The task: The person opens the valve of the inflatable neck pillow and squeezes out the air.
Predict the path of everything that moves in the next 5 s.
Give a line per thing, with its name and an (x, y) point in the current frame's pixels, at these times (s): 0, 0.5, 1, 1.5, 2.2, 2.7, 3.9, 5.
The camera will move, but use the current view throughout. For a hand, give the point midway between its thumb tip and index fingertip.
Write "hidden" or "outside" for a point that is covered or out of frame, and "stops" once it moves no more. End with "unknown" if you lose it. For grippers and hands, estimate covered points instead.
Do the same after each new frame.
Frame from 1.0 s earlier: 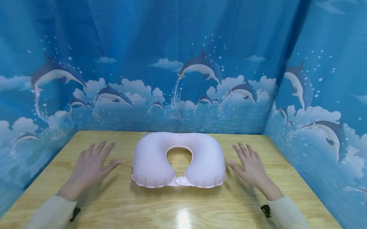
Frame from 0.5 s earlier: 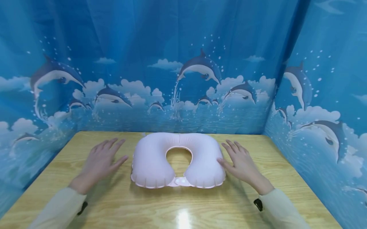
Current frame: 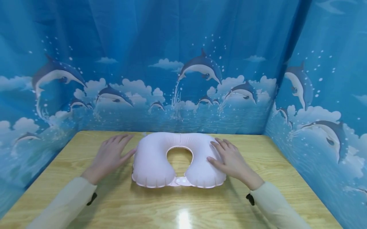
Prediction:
left hand: (134, 142) (142, 134) (143, 132) (145, 134) (145, 136) (144, 136) (143, 137) (145, 143)
right hand: (209, 151) (201, 151) stops

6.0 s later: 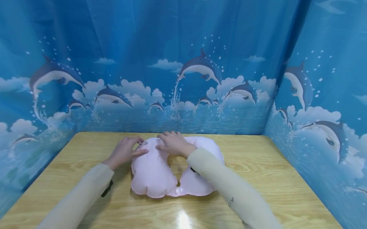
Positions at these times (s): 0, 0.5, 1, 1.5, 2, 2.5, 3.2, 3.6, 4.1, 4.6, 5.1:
left hand: (146, 147) (144, 148) (144, 150) (145, 152) (146, 153) (146, 154) stops
right hand: (156, 142) (153, 145) (152, 148) (152, 150) (152, 151) (152, 153) (154, 151) (160, 146) (177, 146) (193, 152) (193, 157)

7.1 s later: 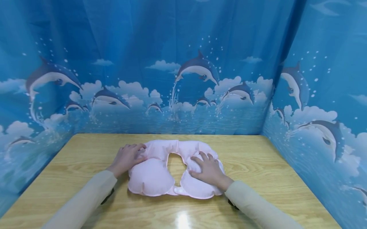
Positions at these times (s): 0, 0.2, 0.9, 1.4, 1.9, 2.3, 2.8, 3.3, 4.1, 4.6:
right hand: (190, 165) (190, 165) (189, 167) (188, 167) (188, 168) (188, 168) (188, 168) (188, 168) (186, 174) (186, 176)

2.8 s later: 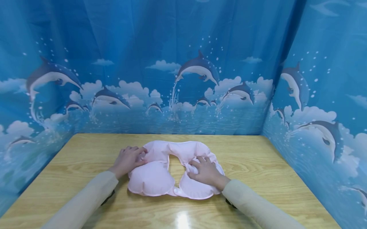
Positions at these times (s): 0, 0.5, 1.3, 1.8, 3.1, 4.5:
right hand: (188, 168) (188, 168) (186, 174) (186, 176) (187, 176) (191, 177)

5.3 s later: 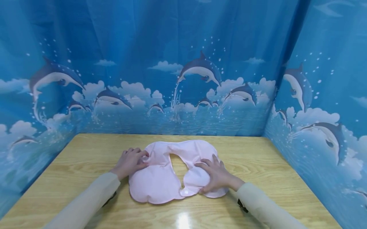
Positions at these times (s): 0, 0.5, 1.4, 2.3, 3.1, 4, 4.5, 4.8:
right hand: (196, 179) (196, 179) (188, 181) (181, 186) (173, 189) (175, 190) (172, 189) (175, 187)

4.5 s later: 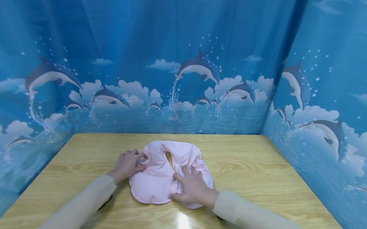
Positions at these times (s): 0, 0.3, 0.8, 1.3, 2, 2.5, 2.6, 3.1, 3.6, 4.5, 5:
left hand: (146, 164) (147, 166) (147, 169) (147, 170) (148, 170) (148, 167) (148, 167) (149, 169) stops
right hand: (171, 188) (173, 186) (177, 183) (172, 185) (172, 184) (174, 179) (174, 176) stops

